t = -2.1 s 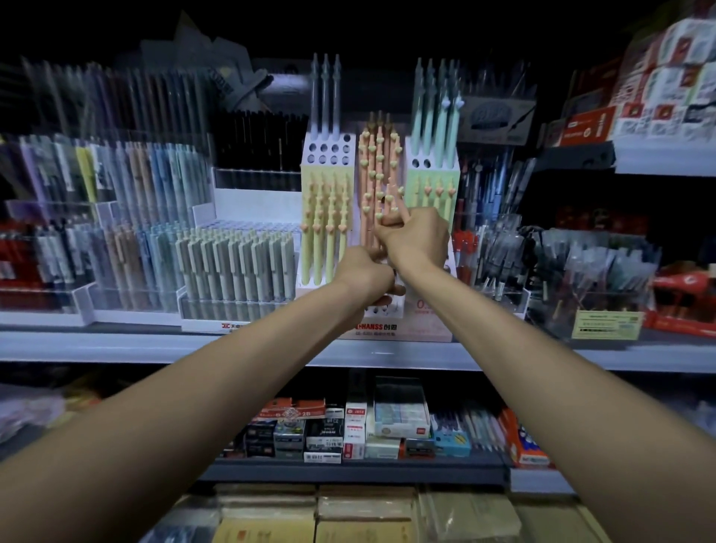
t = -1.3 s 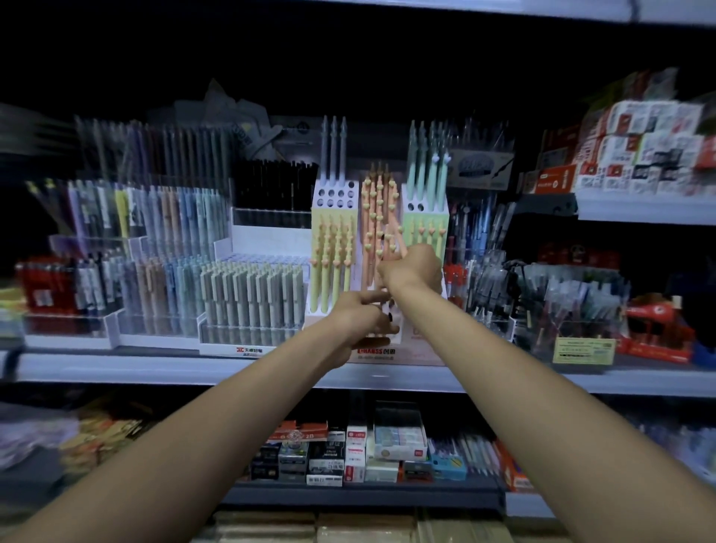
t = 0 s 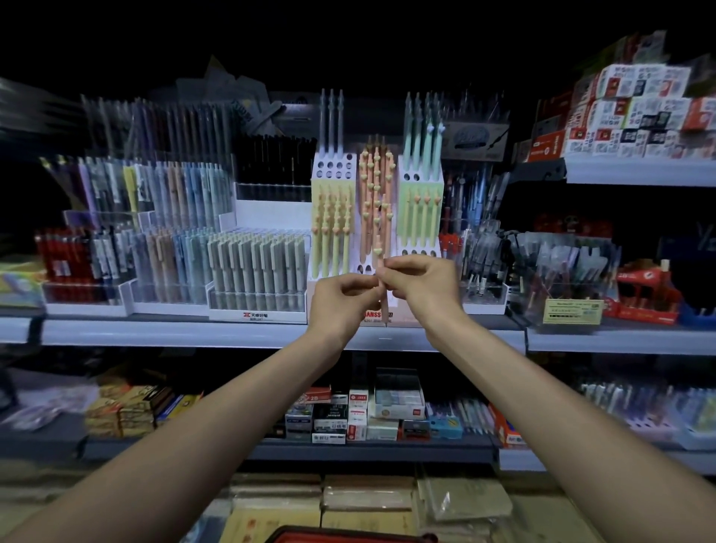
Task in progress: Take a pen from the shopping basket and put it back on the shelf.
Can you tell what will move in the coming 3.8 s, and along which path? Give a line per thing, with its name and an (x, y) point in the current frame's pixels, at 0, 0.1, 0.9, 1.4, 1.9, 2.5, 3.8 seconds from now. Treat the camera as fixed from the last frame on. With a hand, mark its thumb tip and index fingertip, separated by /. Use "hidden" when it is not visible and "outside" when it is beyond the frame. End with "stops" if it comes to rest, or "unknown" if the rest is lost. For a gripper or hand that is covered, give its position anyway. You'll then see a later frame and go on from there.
pink pen with heart charm: (381, 284) (380, 282) (364, 248) stops
left hand: (380, 291)/(380, 287) (378, 288)/(380, 285) (352, 276)/(364, 243) (364, 288)/(372, 260) (366, 294)/(378, 273) (366, 303)/(365, 272) (373, 419)/(349, 357)
right hand: (378, 271)/(384, 267) (376, 271)/(383, 268) (364, 236)/(370, 230) (364, 241)/(366, 237) (371, 248)/(367, 250) (388, 251)/(384, 253) (387, 443)/(410, 346)

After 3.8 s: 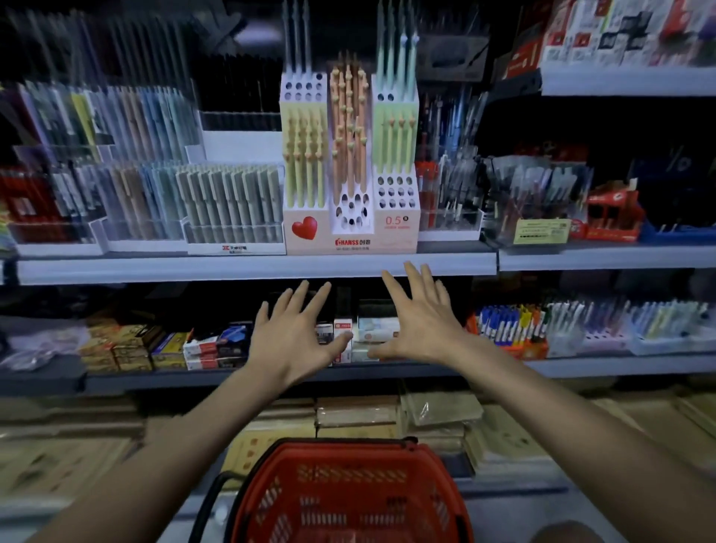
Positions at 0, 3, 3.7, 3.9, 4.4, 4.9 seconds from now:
pink pen with heart charm: hidden (332, 529) (314, 477) (319, 477) (298, 474) (299, 489)
pink pen with heart charm: hidden (358, 532) (378, 479) (385, 485) (380, 478) (387, 496)
left hand: (351, 330)/(327, 279) (333, 516)/(334, 523) (310, 485)/(311, 486) (318, 491)/(319, 485) (299, 479)/(304, 488) (293, 496)/(307, 499)
right hand: (365, 351)/(386, 266) outside (384, 491)/(384, 487) (386, 502)/(392, 497) (380, 489)/(379, 489) (393, 489)/(375, 498)

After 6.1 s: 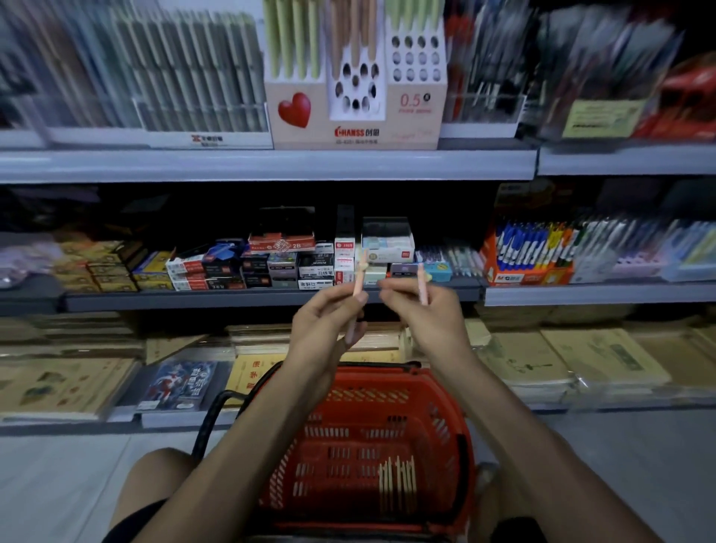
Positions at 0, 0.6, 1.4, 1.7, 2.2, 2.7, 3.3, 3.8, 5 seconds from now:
pink pen with heart charm: (357, 297) (378, 101) outside outside outside outside outside outside outside
pink pen with heart charm: (423, 288) (438, 136) outside outside outside outside outside outside outside
left hand: (364, 301)/(362, 294) (381, 178)/(381, 173) (341, 67)/(341, 6) (336, 70)/(342, 3) (338, 71)/(360, 27) (343, 79)/(363, 43) (349, 89)/(351, 63) (349, 94)/(356, 82) (348, 31)/outside
right hand: (386, 293)/(381, 287) (383, 158)/(387, 146) outside outside outside (351, 4)/(355, 8) (367, 10)/(370, 7) (417, 28)/(411, 36) outside

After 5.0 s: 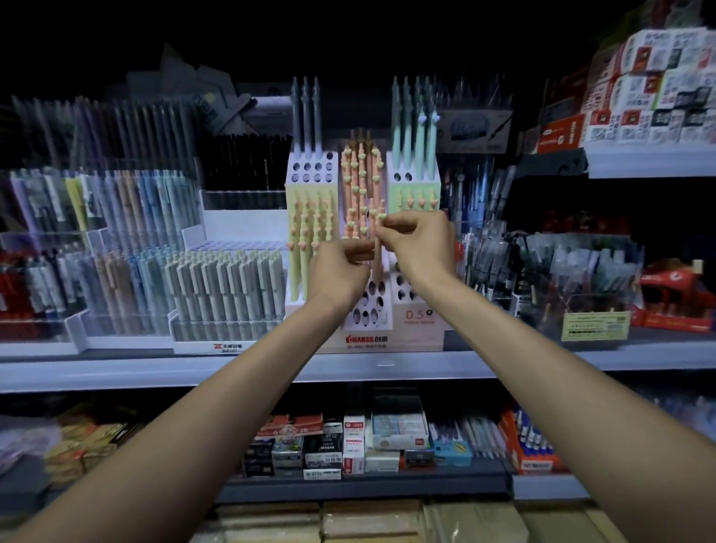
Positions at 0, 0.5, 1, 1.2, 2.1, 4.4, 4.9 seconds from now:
pink pen with heart charm: (378, 244) (376, 258) (372, 263) (373, 260) (374, 275) hidden hidden
left hand: (358, 270)/(376, 247) (362, 291)/(382, 293) (359, 312)/(370, 306) (358, 310)/(370, 312) (366, 397)/(338, 311) unknown
right hand: (377, 228)/(379, 221) (376, 249)/(379, 245) (378, 252)/(375, 253) (384, 259)/(378, 257) (386, 423)/(429, 304) unknown

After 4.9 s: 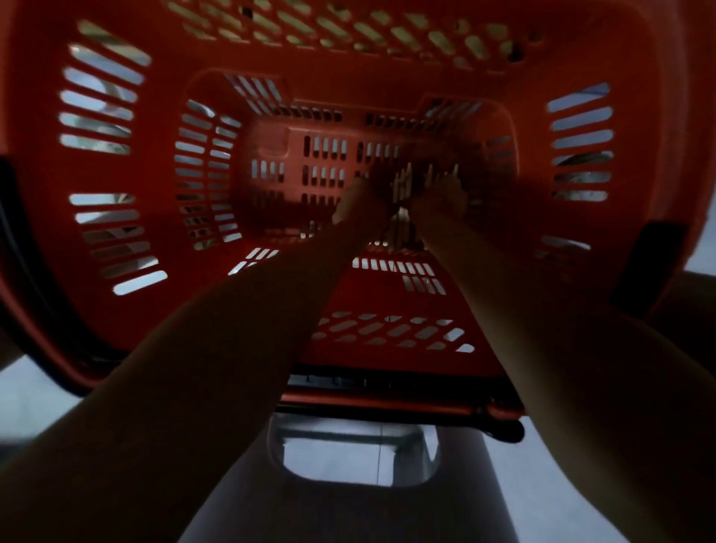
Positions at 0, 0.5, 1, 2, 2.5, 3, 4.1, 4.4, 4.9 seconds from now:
pale green pen with heart charm: hidden (383, 189) (332, 214) hidden hidden hidden hidden hidden hidden
pale green pen with heart charm: hidden (417, 176) (455, 147) hidden (521, 538) hidden hidden hidden hidden

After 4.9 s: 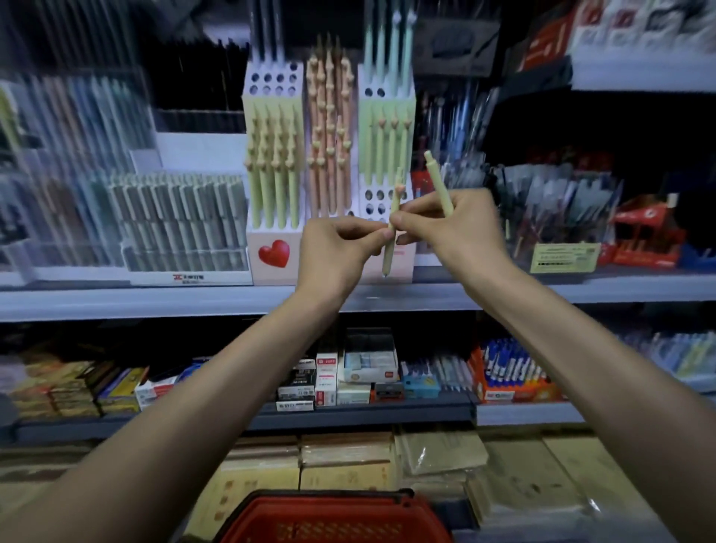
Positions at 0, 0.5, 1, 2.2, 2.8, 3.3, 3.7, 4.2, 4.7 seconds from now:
pale green pen with heart charm: (393, 224) (379, 131) stops
pale green pen with heart charm: (440, 187) (403, 101) (403, 122) (430, 166) (427, 225) (416, 212) (405, 194) (388, 146) (388, 159)
left hand: (386, 233)/(385, 232) (376, 139)/(377, 144) (362, 156)/(367, 167) (377, 182)/(384, 196) (415, 240)/(416, 235) (410, 232)/(416, 228) (391, 211)/(396, 207) (366, 186)/(378, 155) (381, 214)/(375, 176)
right hand: (395, 218)/(401, 220) (374, 134)/(383, 131) (371, 151)/(381, 150) (416, 183)/(434, 186) (421, 206)/(412, 212) (422, 204)/(422, 192) (405, 181)/(411, 179) (384, 137)/(393, 123) (382, 155)/(389, 148)

